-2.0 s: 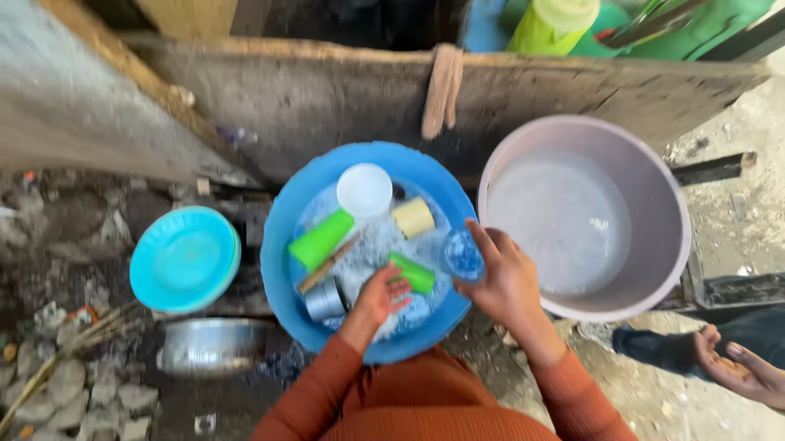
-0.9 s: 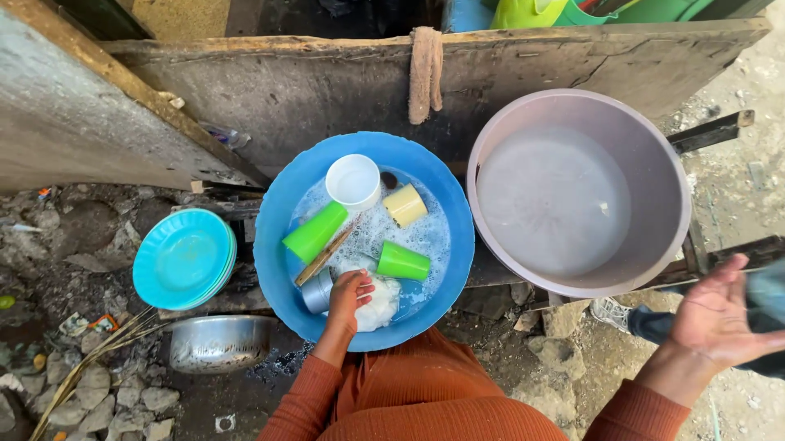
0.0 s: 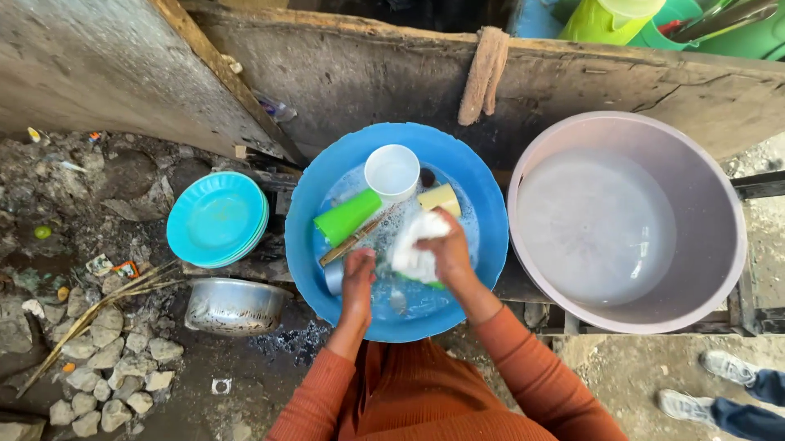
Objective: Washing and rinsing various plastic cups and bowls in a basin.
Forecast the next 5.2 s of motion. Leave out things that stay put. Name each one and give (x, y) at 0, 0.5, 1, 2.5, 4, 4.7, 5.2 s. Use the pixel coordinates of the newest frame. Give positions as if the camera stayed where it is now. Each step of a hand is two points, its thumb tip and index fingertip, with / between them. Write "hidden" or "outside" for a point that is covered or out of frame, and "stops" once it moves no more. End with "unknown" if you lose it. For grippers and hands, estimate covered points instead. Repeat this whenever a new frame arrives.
white dishcloth: (417, 245) (396, 219) (394, 236) (385, 288) (381, 287) (394, 244) (380, 246)
green plastic cup: (429, 279) (412, 273) (418, 293) (324, 277) (324, 272) (328, 267) (363, 293)
left hand: (370, 255)/(364, 246) (407, 282)/(405, 282) (409, 285)/(407, 287) (376, 279)/(373, 277) (377, 280)/(374, 275) (377, 263)/(367, 250) (377, 278)/(358, 284)
right hand: (415, 244)/(426, 211) (399, 247)/(387, 231) (407, 259)/(397, 246) (397, 277)/(398, 273) (387, 284)/(379, 275) (404, 257)/(408, 223) (388, 233)/(387, 223)

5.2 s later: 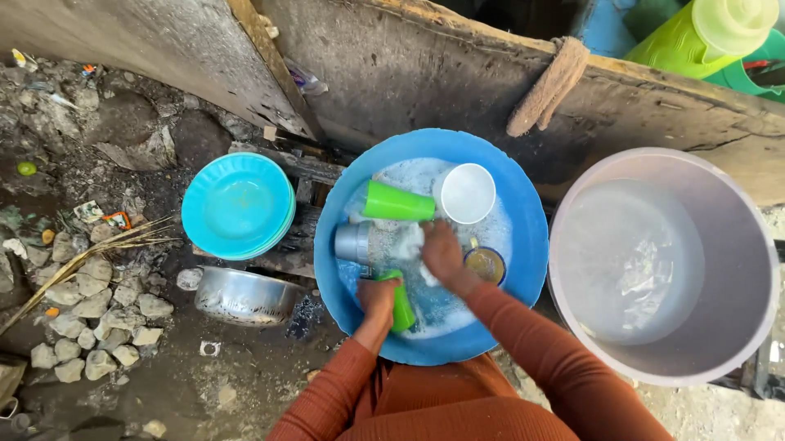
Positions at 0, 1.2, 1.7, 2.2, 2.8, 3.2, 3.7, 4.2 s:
white dishcloth: (420, 254) (495, 244) (430, 250) (414, 260) (425, 242) (401, 257) (406, 251) (428, 251)
green plastic cup: (396, 301) (412, 252) (398, 248) (388, 246) (399, 231) (395, 230) (386, 235) (400, 234)
left hand: (402, 280)/(379, 281) (421, 273)/(414, 230) (434, 258)/(404, 211) (408, 260)/(402, 263) (402, 230)/(407, 234) (391, 225)/(408, 227) (390, 230)/(394, 231) (409, 228)/(411, 234)
right hand: (423, 237)/(423, 226) (535, 240)/(526, 223) (435, 277)/(441, 246) (418, 291)/(405, 266) (402, 265)/(401, 259) (394, 247)/(391, 247) (385, 270)/(381, 267) (401, 266)/(396, 258)

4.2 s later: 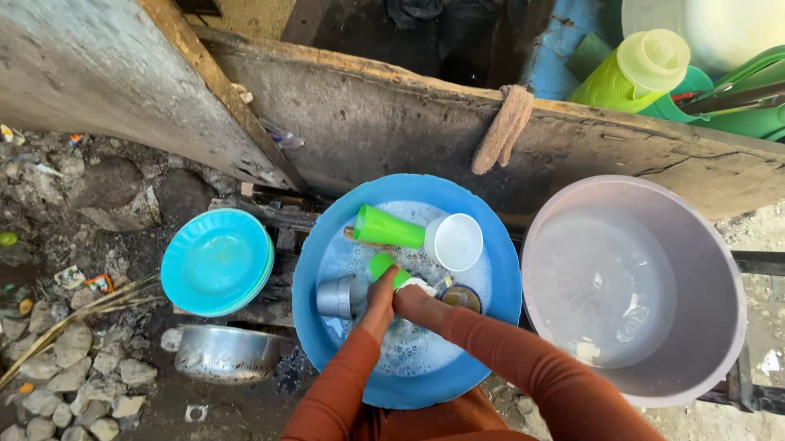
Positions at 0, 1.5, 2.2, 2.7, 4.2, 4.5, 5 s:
white dishcloth: (417, 285) (416, 299) (390, 295) (414, 265) (410, 342) (417, 298) (407, 237)
green plastic cup: (388, 269) (384, 271) (389, 269) (396, 289) (381, 282) (377, 289) (388, 296)
left hand: (396, 264)/(399, 269) (401, 271)/(375, 262) (370, 265)/(388, 275) (377, 261)/(391, 264) (379, 270)/(371, 252) (375, 271)/(365, 260) (390, 280)/(380, 271)
right hand: (392, 302)/(386, 294) (410, 292)/(415, 283) (390, 302)/(395, 279) (411, 265)/(404, 240) (410, 324)/(401, 314) (416, 290)/(418, 269) (400, 253)/(401, 229)

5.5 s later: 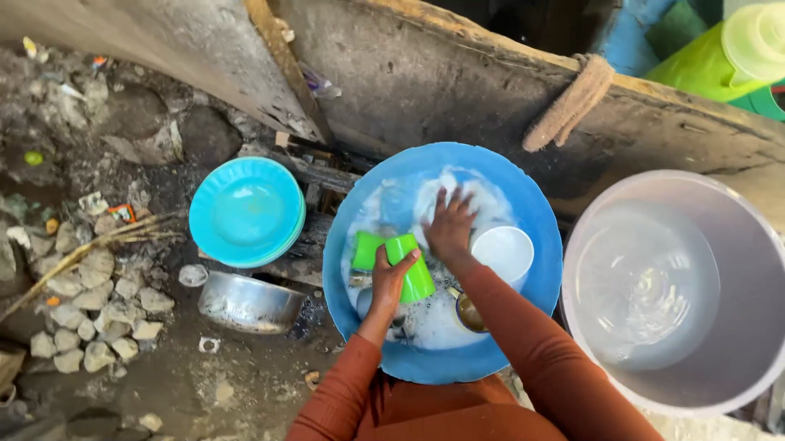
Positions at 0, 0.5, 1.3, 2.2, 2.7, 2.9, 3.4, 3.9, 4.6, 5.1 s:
white dishcloth: (439, 202) (417, 240) (455, 231) (460, 201) (451, 211) (445, 252) (481, 219) (471, 285) (460, 292) (454, 253)
green plastic cup: (410, 267) (417, 271) (428, 276) (405, 229) (395, 228) (389, 234) (425, 229) (452, 225) (403, 237) (422, 260)
left hand: (417, 252)/(405, 245) (385, 230)/(418, 219) (401, 225)/(410, 225) (398, 239)/(372, 226) (390, 245)/(380, 230) (378, 237)/(376, 237) (405, 240)/(402, 240) (392, 224)/(422, 218) (352, 212)/(378, 234) (416, 236)/(407, 254)
right hand: (423, 225)/(437, 192) (386, 265)/(390, 236) (423, 213)/(424, 205) (426, 198)/(454, 173) (438, 240)/(435, 218) (423, 261)/(425, 226) (449, 199)/(446, 189) (410, 257)/(416, 229) (450, 241)/(430, 230) (422, 227)/(430, 234)

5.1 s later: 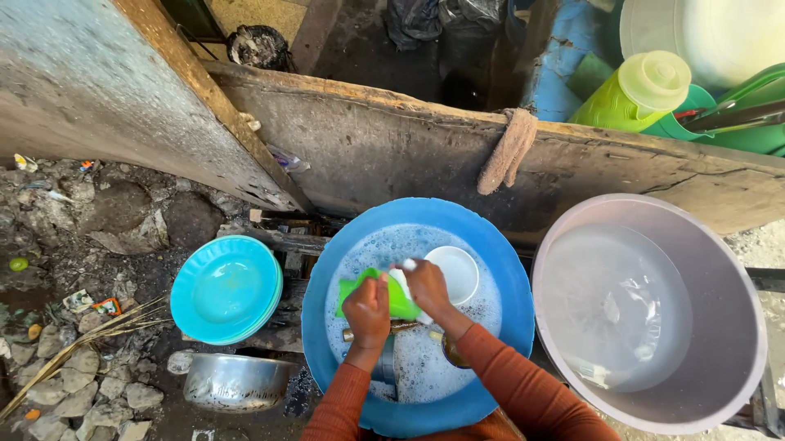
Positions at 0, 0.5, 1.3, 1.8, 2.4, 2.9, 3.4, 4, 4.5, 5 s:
white dishcloth: (405, 282) (400, 268) (400, 268) (400, 268) (398, 305) (395, 292) (384, 308) hidden hidden hidden
green plastic cup: (392, 296) (370, 291) (432, 237) (351, 278) (357, 290) (365, 284) (364, 284) (370, 280) (378, 276) (380, 271)
green plastic cup: (350, 294) (360, 297) (374, 300) (382, 334) stops
left hand: (384, 275)/(378, 293) (349, 278)/(355, 291) (371, 270)/(365, 267) (334, 275)/(365, 271) (350, 275)/(361, 274) (370, 267)/(381, 268) (366, 270)/(377, 272) (376, 267)/(384, 270) (385, 265)/(391, 268) (387, 261)/(392, 262)
right hand: (392, 267)/(401, 272) (429, 225)/(424, 235) (434, 243)/(435, 228) (377, 308)/(358, 261) (393, 294)/(404, 273) (388, 310)/(388, 300) (371, 305)/(376, 303) (381, 302)/(382, 300) (386, 304)/(383, 299) (379, 301)/(382, 299)

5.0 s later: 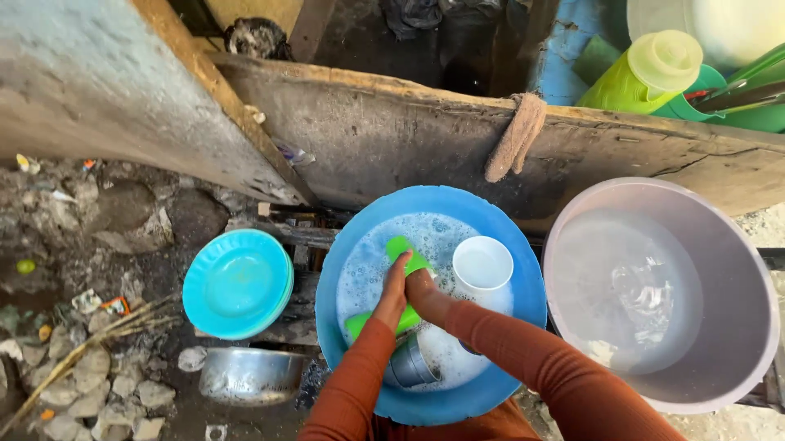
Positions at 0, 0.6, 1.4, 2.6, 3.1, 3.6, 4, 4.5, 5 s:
white dishcloth: hidden (432, 279) (390, 263) (441, 285) (441, 245) (436, 230) (440, 262) (426, 250) (421, 238)
green plastic cup: (408, 257) (383, 264) hidden (687, 234) stops
white plastic cup: (482, 266) (482, 266) (482, 266) (482, 266) (464, 247) (432, 248) (440, 268) (417, 263) (411, 258)
left hand: (407, 251)/(412, 252) (400, 263)/(375, 251) (386, 258)/(402, 248) (428, 284)/(427, 266) (410, 261)/(408, 268) (400, 258)/(404, 268) (406, 257)/(429, 255) (381, 248)/(405, 247) (377, 241)/(404, 243)
right hand: (399, 291)/(401, 289) (430, 269)/(429, 267) (390, 271)/(393, 245) (477, 307)/(502, 253) (439, 278)/(443, 262) (420, 267)/(433, 262) (441, 295)/(425, 286) (419, 296)/(407, 279) (405, 290)/(396, 278)

